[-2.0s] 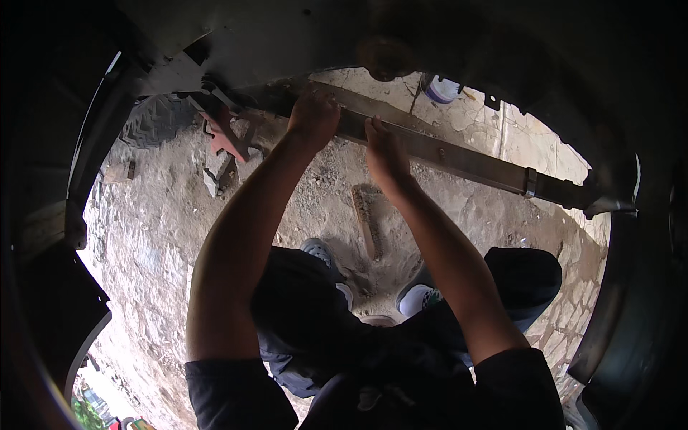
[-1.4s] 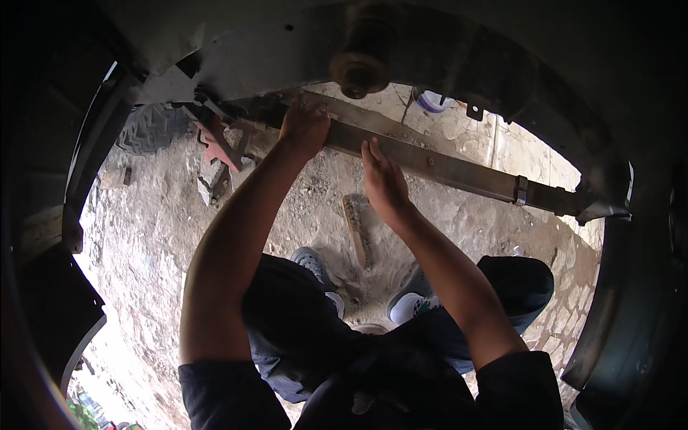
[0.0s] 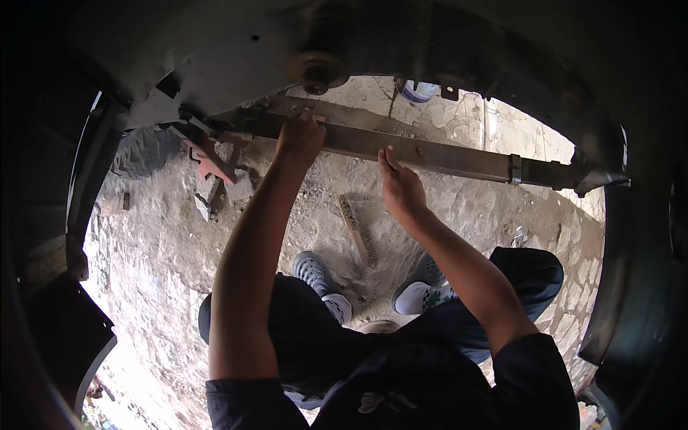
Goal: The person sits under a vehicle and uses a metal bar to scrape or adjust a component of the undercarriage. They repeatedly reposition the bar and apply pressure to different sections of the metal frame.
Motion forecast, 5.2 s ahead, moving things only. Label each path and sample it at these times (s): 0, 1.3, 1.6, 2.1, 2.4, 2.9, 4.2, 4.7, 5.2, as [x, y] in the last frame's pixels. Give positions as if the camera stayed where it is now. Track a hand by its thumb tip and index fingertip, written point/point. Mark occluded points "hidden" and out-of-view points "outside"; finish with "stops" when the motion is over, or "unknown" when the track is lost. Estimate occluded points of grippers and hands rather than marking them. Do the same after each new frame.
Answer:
folded reddish-brown sandpaper: [388, 159] [355, 150] [366, 152] [397, 150] [421, 127] [388, 124] [369, 128] [388, 138] [374, 139]
left hand: [314, 132]/[311, 129] [305, 150]/[317, 122] [308, 147]/[320, 118] [307, 137]/[318, 118] [308, 127]/[307, 126] [305, 127]/[308, 121] [307, 139]/[314, 127] stops
right hand: [392, 171]/[385, 148] [358, 171]/[359, 138] [362, 176]/[362, 141] [404, 170]/[391, 140] [424, 143]/[414, 123] [392, 124]/[388, 119] [381, 136]/[360, 134] [397, 147]/[378, 142] [387, 148]/[365, 145]

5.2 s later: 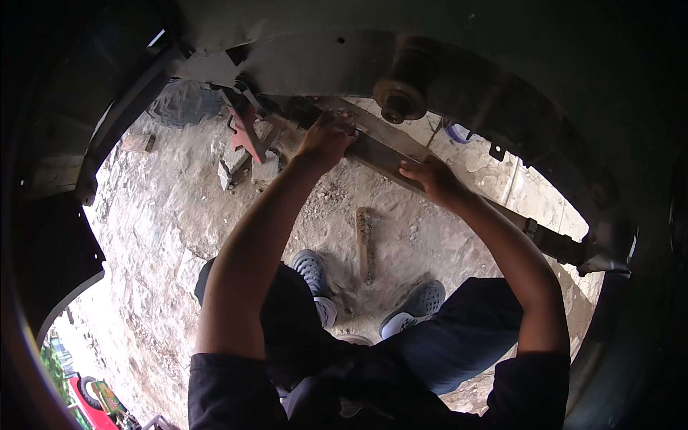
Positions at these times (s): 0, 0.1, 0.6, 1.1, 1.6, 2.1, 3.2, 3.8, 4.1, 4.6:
folded reddish-brown sandpaper: [409, 166] [416, 170] [383, 147] [389, 151] [430, 174] [419, 169] [394, 155] [427, 173] [375, 141] [410, 164]
left hand: [348, 144]/[356, 137] [349, 143]/[357, 136] [351, 138]/[356, 133] [350, 146]/[360, 137] [348, 147]/[361, 131] [348, 146]/[360, 130] [351, 153]/[361, 134] [358, 148]/[354, 140] [353, 161]/[362, 135] [351, 152]/[359, 138]
right hand: [418, 178]/[399, 168] [424, 183]/[405, 173] [391, 159]/[374, 149] [401, 164]/[386, 153] [437, 186]/[422, 176] [427, 182]/[411, 172] [405, 165]/[388, 158] [436, 186]/[420, 175] [388, 154]/[372, 144] [423, 176]/[403, 166]

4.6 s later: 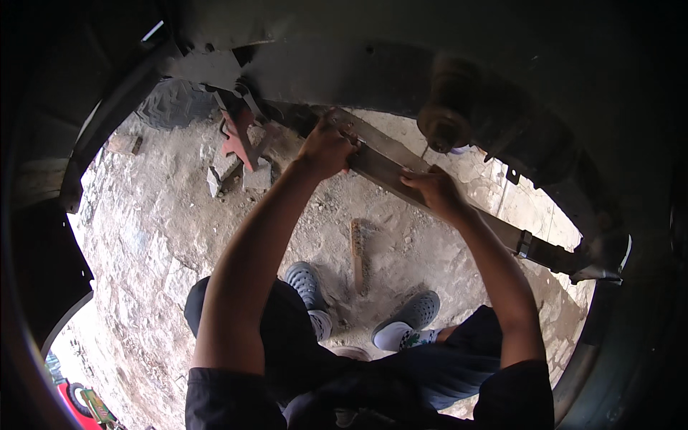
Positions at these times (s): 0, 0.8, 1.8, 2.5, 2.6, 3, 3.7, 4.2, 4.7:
wooden-handled wire brush: [359, 257] [359, 257] [359, 257] [359, 257] [359, 257] [359, 257] [359, 257] [360, 253] [378, 237]
folded reddish-brown sandpaper: [410, 175] [392, 173] [419, 189] [415, 189] [398, 176] [405, 211] [346, 251] [338, 252] [328, 188]
left hand: [350, 161]/[358, 147] [349, 164]/[352, 154] [351, 154]/[357, 147] [347, 151]/[351, 148] [350, 151]/[353, 150] [350, 180]/[347, 163] [348, 248]/[350, 250] [339, 251]/[343, 253] [337, 184]/[331, 200]
right hand: [421, 187]/[403, 177] [405, 185]/[385, 176] [431, 201]/[410, 190] [427, 200]/[407, 190] [410, 187]/[391, 176] [401, 219]/[402, 204] [361, 267]/[370, 261] [352, 272]/[365, 264] [373, 256]/[388, 233]

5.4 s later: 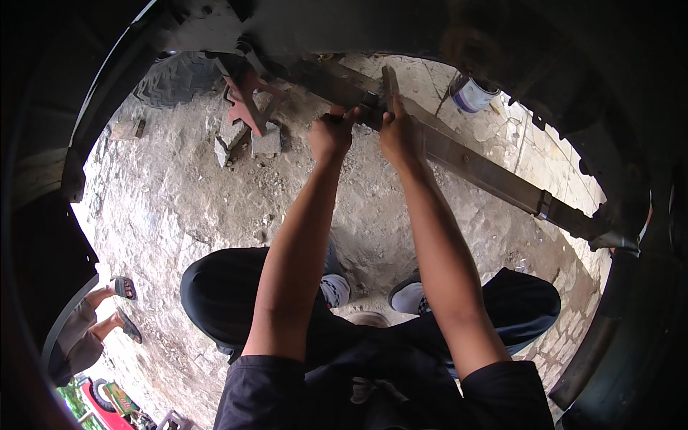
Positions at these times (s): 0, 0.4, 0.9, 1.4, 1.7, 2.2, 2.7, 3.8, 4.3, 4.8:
wooden-handled wire brush: [393, 107] [392, 139] [387, 145] [382, 145] [392, 112] [388, 110] [377, 96] [374, 100] [366, 95] [337, 102]
folded reddish-brown sandpaper: [337, 113] [334, 115] [334, 117] [332, 117] [337, 116] [335, 116] [337, 116] [334, 123] [304, 136] [293, 141]
left hand: [360, 110]/[343, 122] [358, 111]/[342, 121] [355, 112]/[341, 125] [354, 111]/[337, 125] [358, 109]/[341, 124] [356, 111]/[339, 125] [357, 110]/[342, 126] [355, 118]/[343, 135] [317, 127]/[316, 138] [305, 130]/[306, 148]
right hand: [389, 118]/[401, 94] [386, 156]/[400, 126] [378, 164]/[394, 133] [370, 164]/[390, 131] [373, 127]/[395, 99] [374, 131]/[392, 100] [382, 125]/[376, 91] [371, 123]/[371, 90] [360, 117]/[368, 87] [330, 128]/[347, 92]

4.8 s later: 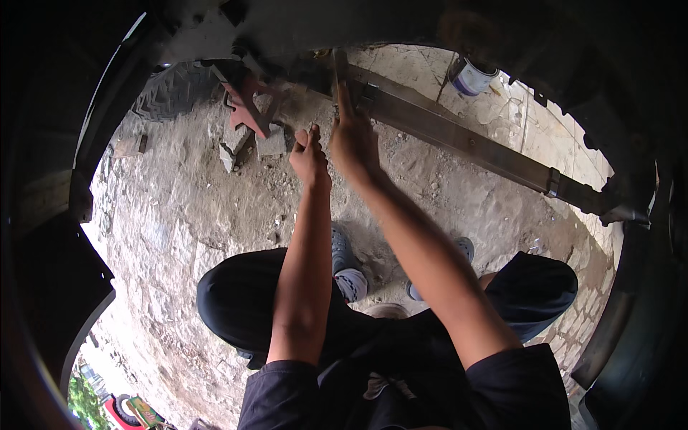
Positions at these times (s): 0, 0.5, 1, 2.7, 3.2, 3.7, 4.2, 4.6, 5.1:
wooden-handled wire brush: [344, 95] [355, 92] [418, 146] [413, 127] [409, 119] [473, 171] [449, 130] [435, 115] [424, 135]
folded reddish-brown sandpaper: [302, 138] [298, 139] [332, 125] [343, 114] stops
left hand: [313, 126]/[316, 143] [310, 127]/[310, 144] [349, 117]/[344, 135] [366, 108]/[351, 120] [369, 107]/[351, 119] [365, 107]/[349, 119] [366, 106]/[349, 121] [367, 107]/[353, 122] [367, 108]/[354, 125]
right hand: [339, 122]/[352, 84] [347, 115]/[362, 77] [412, 174]/[426, 140] [408, 157]/[418, 122] [410, 155]/[421, 117] [467, 195]/[481, 160] [447, 154]/[456, 120] [431, 141]/[439, 107] [414, 163]/[428, 126]

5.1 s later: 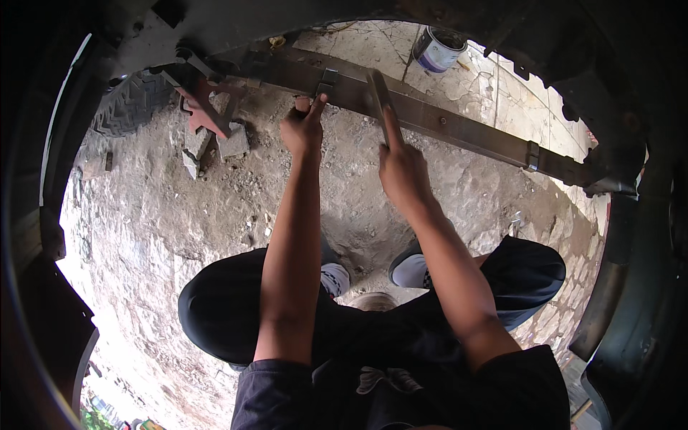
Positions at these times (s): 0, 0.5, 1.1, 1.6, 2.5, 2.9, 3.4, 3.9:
wooden-handled wire brush: [386, 117] [370, 121] [357, 124] [364, 103] [354, 91] [332, 104] [321, 99] [299, 83]
folded reddish-brown sandpaper: [302, 104] [300, 106] [301, 106] [299, 106] [303, 105] [285, 119] [273, 121] [270, 125]
left hand: [323, 95]/[312, 115] [322, 96]/[312, 117] [324, 96]/[315, 118] [323, 95]/[312, 119] [328, 96]/[314, 117] [303, 104]/[301, 125] [287, 109]/[287, 126] [278, 111]/[285, 122]
right hand: [379, 148]/[389, 107] [364, 149]/[376, 107] [350, 151]/[367, 109] [371, 136]/[369, 95] [373, 120]/[354, 83] [352, 131]/[331, 93] [337, 133]/[327, 90] [308, 119]/[308, 76]

